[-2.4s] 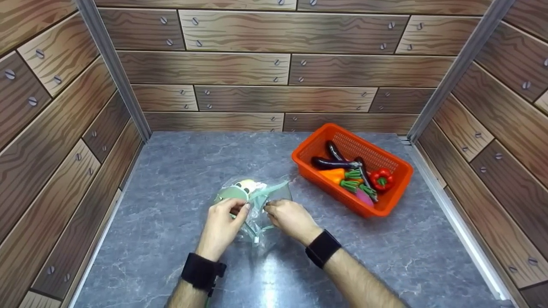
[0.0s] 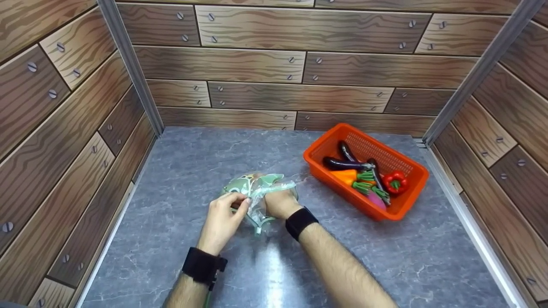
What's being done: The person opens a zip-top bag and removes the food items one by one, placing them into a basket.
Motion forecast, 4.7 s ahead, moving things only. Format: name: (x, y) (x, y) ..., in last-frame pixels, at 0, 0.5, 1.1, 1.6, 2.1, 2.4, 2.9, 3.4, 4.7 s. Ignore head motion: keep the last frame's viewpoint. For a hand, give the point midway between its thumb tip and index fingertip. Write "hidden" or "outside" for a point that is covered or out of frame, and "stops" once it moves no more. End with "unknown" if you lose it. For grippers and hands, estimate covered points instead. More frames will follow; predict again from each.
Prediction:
clear zip-top bag with green trim: (257, 202) (260, 203) (264, 197) (265, 187) (267, 178) (271, 178) (273, 173) stops
yellow peach: hidden hidden (271, 190) (275, 169) (294, 158) (307, 150) (335, 139) (351, 149) (345, 164)
left hand: (259, 202) (260, 192) (269, 181) (269, 165) (265, 156) stops

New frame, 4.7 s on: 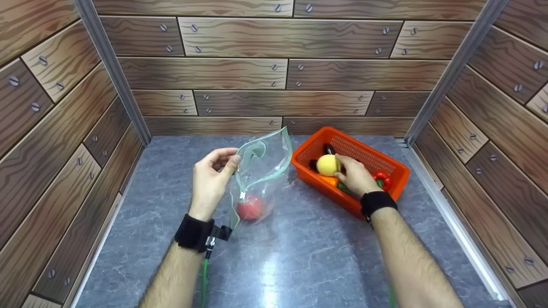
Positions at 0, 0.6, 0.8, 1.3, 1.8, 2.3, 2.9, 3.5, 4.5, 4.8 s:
clear zip-top bag with green trim: (258, 176) (258, 176) (258, 176) (259, 177) (260, 177) (259, 179) (258, 182) (257, 189) (252, 199) (254, 202)
yellow peach: (328, 165) (313, 161) stops
left hand: (248, 158) (249, 159) (250, 159) (251, 159) (252, 160) (253, 162) (254, 163) (255, 166) (253, 176) (255, 181)
right hand: (341, 168) (336, 155) (334, 147) (322, 134) (297, 146) (279, 161) (266, 170) (264, 188) (269, 209) (269, 213)

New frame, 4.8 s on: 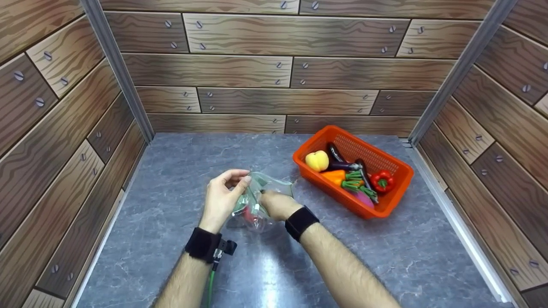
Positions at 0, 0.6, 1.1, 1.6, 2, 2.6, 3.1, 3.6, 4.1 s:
clear zip-top bag with green trim: (258, 200) (261, 204) (262, 198) (265, 194) (261, 196) (259, 195) (242, 188) (211, 188) hidden
red apple: (251, 214) (252, 214) (257, 204) (262, 188) (266, 182) (285, 168) (330, 165) (378, 179) hidden
left hand: (259, 179) (261, 183) (260, 180) (251, 181) (253, 190) (254, 198) (233, 192) (204, 186) unknown
right hand: (272, 211) (274, 214) (272, 204) (274, 189) (277, 188) (295, 174) (336, 170) (382, 183) unknown

